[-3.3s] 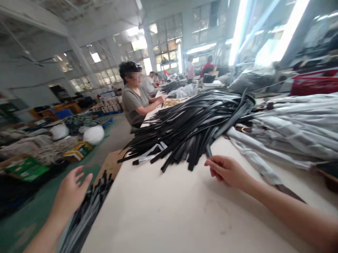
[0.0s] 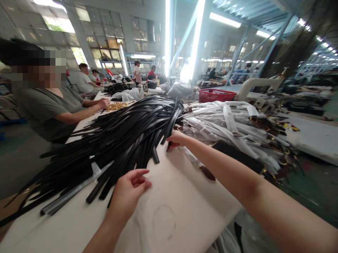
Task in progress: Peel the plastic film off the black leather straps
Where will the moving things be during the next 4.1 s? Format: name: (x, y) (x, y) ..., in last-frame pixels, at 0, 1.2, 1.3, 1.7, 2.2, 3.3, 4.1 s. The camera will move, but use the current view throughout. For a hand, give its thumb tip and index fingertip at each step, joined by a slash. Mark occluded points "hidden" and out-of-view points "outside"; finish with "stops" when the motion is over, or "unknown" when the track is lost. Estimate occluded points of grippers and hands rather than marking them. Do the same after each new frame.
black leather strap: (174, 126) (167, 138) (166, 139) (159, 159) (157, 169) (155, 180) (160, 199)
clear plastic film sleeve: (140, 223) (145, 207) (144, 209) (146, 216) (143, 227) outside hidden
left hand: (153, 182)/(149, 173) (157, 183)/(154, 181) (156, 183)/(152, 181) (156, 177)/(150, 172) (155, 177)/(147, 169) (160, 181)/(161, 194) unknown
right hand: (162, 138)/(163, 139) (158, 150)/(151, 160) (158, 147)/(153, 157) (156, 155)/(157, 168) (159, 151)/(154, 160) (160, 151)/(157, 156) unknown

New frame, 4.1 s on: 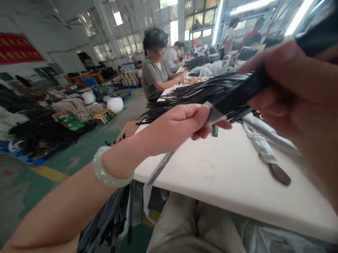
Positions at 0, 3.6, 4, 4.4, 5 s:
clear plastic film sleeve: hidden hidden (208, 135) (210, 144) (200, 142)
left hand: (214, 109)/(227, 131) (201, 168)/(192, 168) (206, 124)/(200, 127) (204, 131)/(198, 134) (205, 127)/(201, 129)

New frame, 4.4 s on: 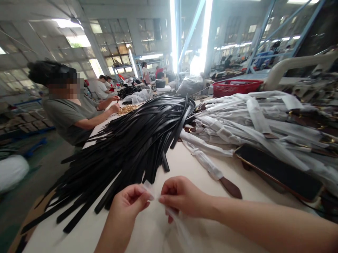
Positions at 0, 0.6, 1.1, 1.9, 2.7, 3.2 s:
black leather strap: hidden (163, 157) (153, 157) (171, 163) (179, 163) (177, 178)
clear plastic film sleeve: (168, 209) (153, 218) (141, 223) (150, 222) (153, 226) (150, 238)
left hand: (153, 191)/(147, 199) (150, 192)/(147, 191) (151, 197)/(150, 186) (160, 208)/(156, 207) (160, 200)/(165, 211) (164, 201)/(166, 217)
right hand: (155, 200)/(163, 202) (156, 210)/(163, 213) (150, 159)/(163, 160) (153, 187)/(164, 193) (156, 202)/(169, 204) (174, 148)/(173, 167)

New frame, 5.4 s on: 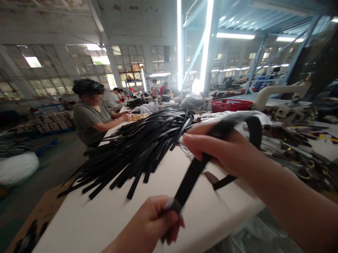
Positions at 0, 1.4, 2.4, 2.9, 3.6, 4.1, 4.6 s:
black leather strap: (217, 135) (172, 155) (173, 163) (171, 165) (168, 177) (167, 178) (165, 187)
clear plastic film sleeve: (170, 218) (163, 194) (167, 191) (166, 190) (165, 189) (165, 189) (163, 196)
left hand: (183, 215)/(178, 227) (168, 176)/(171, 183) (171, 177)/(167, 185) unknown
right hand: (180, 139)/(200, 160) (165, 163)/(168, 169) (170, 157)/(168, 165) (172, 154)/(170, 160) (169, 156)/(170, 166) (168, 161)/(172, 169) (164, 170)/(168, 176)

